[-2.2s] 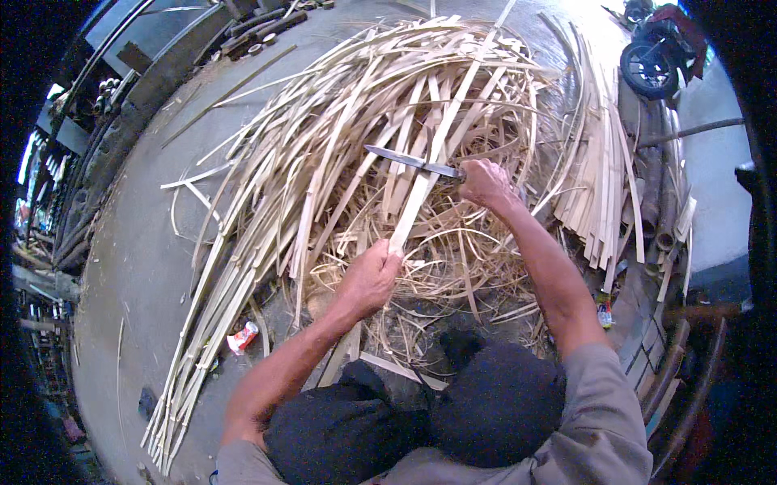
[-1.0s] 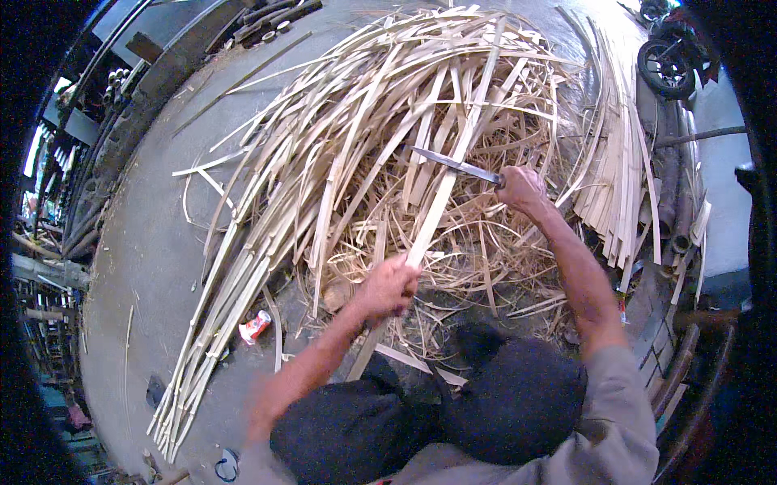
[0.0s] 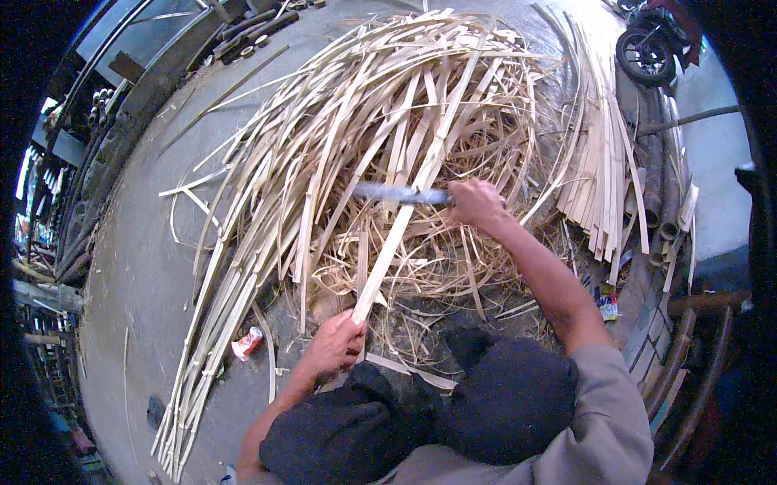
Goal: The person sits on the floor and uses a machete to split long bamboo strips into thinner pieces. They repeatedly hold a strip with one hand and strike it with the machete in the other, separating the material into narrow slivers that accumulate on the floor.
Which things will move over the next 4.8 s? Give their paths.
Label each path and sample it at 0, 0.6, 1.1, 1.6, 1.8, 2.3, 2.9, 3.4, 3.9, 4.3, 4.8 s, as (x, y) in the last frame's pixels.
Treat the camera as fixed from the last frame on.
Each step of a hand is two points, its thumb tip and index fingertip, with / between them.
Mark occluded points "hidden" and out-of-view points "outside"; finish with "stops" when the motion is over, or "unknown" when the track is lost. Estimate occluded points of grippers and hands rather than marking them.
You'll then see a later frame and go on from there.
machete with wooden handle: (413, 195) (399, 209) (452, 179) (423, 195) (394, 229) (402, 207) (387, 243) (373, 267) (395, 244) (382, 260) (369, 279)
long pale bamboo strip: (426, 172) (434, 161) (422, 185) (403, 211) (413, 218) (415, 189) (415, 186) (432, 192) (418, 184) (418, 189) (432, 193)
left hand: (361, 323)/(361, 332) (341, 341)/(340, 357) (332, 351)/(331, 366) (341, 337)/(337, 350) (354, 322)/(354, 328) (346, 314)/(351, 319) (349, 303)/(344, 309) (351, 310)/(347, 318) (343, 310)/(343, 328) (344, 309)/(343, 325) (342, 311)/(337, 326)
right hand: (460, 203)/(470, 192) (456, 205)/(459, 198) (482, 202)/(488, 191) (448, 233)/(456, 219) (402, 265)/(402, 249) (399, 233)/(406, 222) (404, 249)/(407, 269) (401, 271)/(416, 288) (412, 258)/(419, 278) (399, 265)/(410, 284) (390, 292)/(405, 305)

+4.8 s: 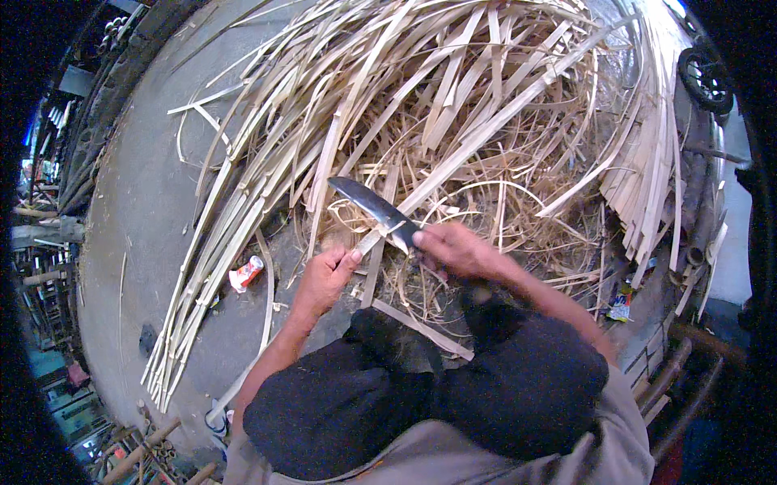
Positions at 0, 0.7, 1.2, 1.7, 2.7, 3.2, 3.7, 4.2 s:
machete with wooden handle: (393, 221) (403, 157) (401, 171) (372, 195) (386, 222) (383, 222) (375, 222) (617, 147)
long pale bamboo strip: (480, 138) (402, 86) (423, 89) (463, 8) outside outside outside outside
left hand: (357, 251)/(348, 267) (308, 209)/(301, 215) (354, 195)/(344, 200) (477, 30)/(437, 32) outside outside outside outside
right hand: (415, 240)/(428, 256) (411, 179)/(401, 189) (405, 186)/(407, 195) (378, 227)/(383, 202) (394, 253)/(398, 275) (398, 262)/(396, 283) (389, 255)/(396, 281) (516, 193)/(468, 183)

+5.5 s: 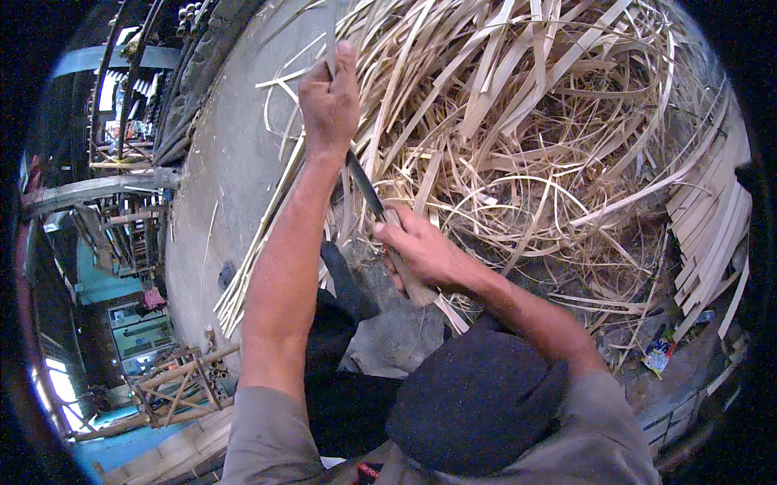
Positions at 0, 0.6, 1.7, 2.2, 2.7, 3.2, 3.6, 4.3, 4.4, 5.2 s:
machete with wooden handle: (374, 204) (383, 224) (439, 147) (346, 181) (472, 153) (381, 191) (336, 217) (340, 207) (343, 211) (330, 215)
long pale bamboo strip: (331, 55) (332, 75) (176, 156) (295, 144) (205, 151) (271, 68) (239, 150) (204, 133) (216, 149) (127, 144)
left hand: (346, 52)/(348, 93) (353, 65)/(357, 108) (170, 137)/(205, 154) outside/(284, 25) (136, 93)/(161, 121) (293, 54)/(304, 93) (136, 27)/(173, 68) (95, 39)/(129, 70) (117, 43)/(152, 77) (126, 114)/(169, 138)
right hand: (377, 227)/(372, 223) (347, 172)/(351, 193) (440, 175)/(425, 165) (340, 197)/(350, 209) (466, 168)/(454, 167) (386, 218)/(373, 211) (341, 237)/(335, 205) (361, 246)/(383, 242) (368, 246)/(389, 238) (353, 249)/(380, 251)

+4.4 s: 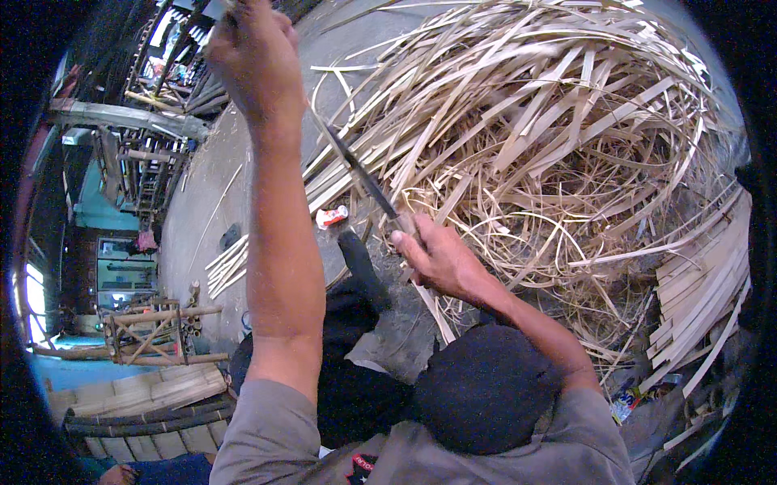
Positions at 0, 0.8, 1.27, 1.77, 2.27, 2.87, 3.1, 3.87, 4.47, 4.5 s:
machete with wooden handle: (382, 201) (370, 202) (369, 203) (371, 205) (361, 208) (397, 205) (375, 204) stops
long pale bamboo strip: (311, 112) (221, 75) (232, 67) (245, 58) (244, 56) (256, 55) (264, 51) (275, 51) stops
left hand: outside/(274, 27) (233, 48)/(260, 87) (247, 42)/(282, 85) (249, 35)/(274, 73) (257, 41)/(279, 85) (264, 41)/(285, 80) (277, 34)/(294, 75) (284, 27)/(296, 74) (285, 34)/(301, 81) (284, 35)/(301, 82)
right hand: (397, 236)/(413, 236) (384, 235)/(403, 245) (384, 233)/(395, 246) (380, 235)/(395, 246) (396, 216)/(403, 237) (392, 234)/(401, 233) (389, 239)/(392, 243) (386, 233)/(394, 247) (388, 238)/(393, 252) (390, 238)/(394, 256)

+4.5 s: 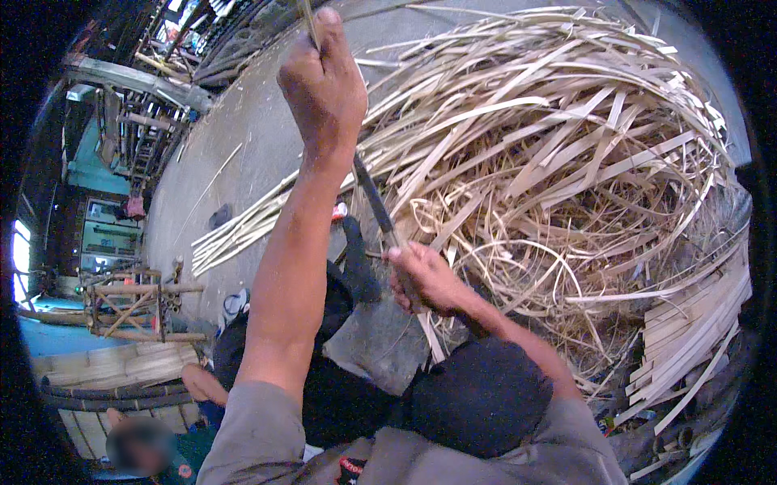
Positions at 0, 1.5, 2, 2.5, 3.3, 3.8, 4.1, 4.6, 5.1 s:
machete with wooden handle: (381, 216) (380, 220) (378, 232) (375, 223) (414, 166) (405, 153) (404, 146) (409, 163) (412, 205)
long pale bamboo strip: (314, 34) (321, 46) (324, 49) (341, 88) (346, 62) (340, 73) (329, 76) (314, 103) (272, 137)
left hand: (326, 21)/(332, 77) (335, 17)/(329, 67) (335, 17)/(329, 67) (368, 79)/(359, 106) (364, 49)/(372, 87) (344, 54)/(367, 93) (334, 56)/(363, 91) (320, 78)/(351, 111) (273, 113)/(306, 146)
right hand: (397, 253)/(397, 270) (386, 256)/(391, 256) (380, 258)/(387, 253) (384, 248)/(392, 224) (421, 197)/(438, 197) (399, 167)/(402, 149) (398, 158)/(402, 152) (402, 172)/(410, 172) (407, 211)/(411, 201)

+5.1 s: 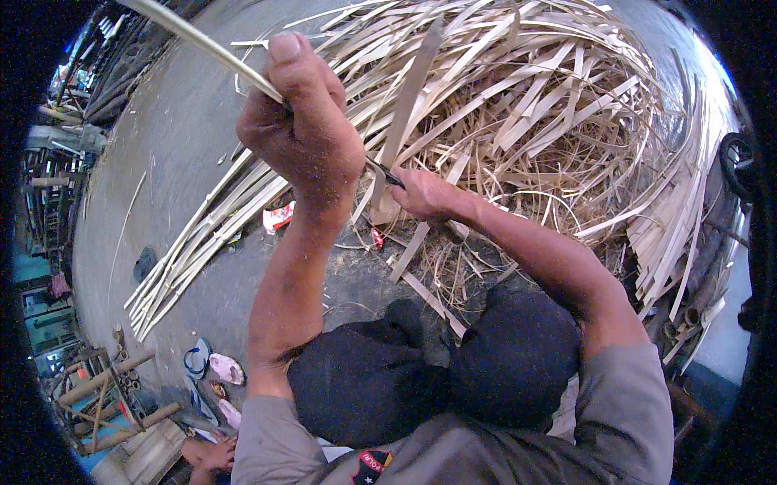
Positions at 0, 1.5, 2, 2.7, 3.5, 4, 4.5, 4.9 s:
machete with wooden handle: (392, 179) (365, 215) (342, 223) (380, 217) (386, 228) (383, 207) (412, 216) (396, 216)
long pale bamboo strip: (267, 87) (237, 234) (240, 227) (257, 201) (248, 220) (186, 203) (210, 208) (144, 171)
left hand: (278, 40)/(328, 98) (272, 184)/(281, 198) (272, 181)/(282, 194) (299, 161)/(303, 173) (284, 172)/(286, 183) (209, 157)/(234, 162) (153, 146)/(152, 158) (198, 102)/(221, 122)
right hand: (390, 187)/(387, 177) (379, 237)/(397, 228) (375, 254)/(385, 240) (387, 238)/(391, 245) (396, 247)/(412, 240) (389, 234)/(402, 233) (400, 236)/(411, 240) (407, 240)/(415, 209)

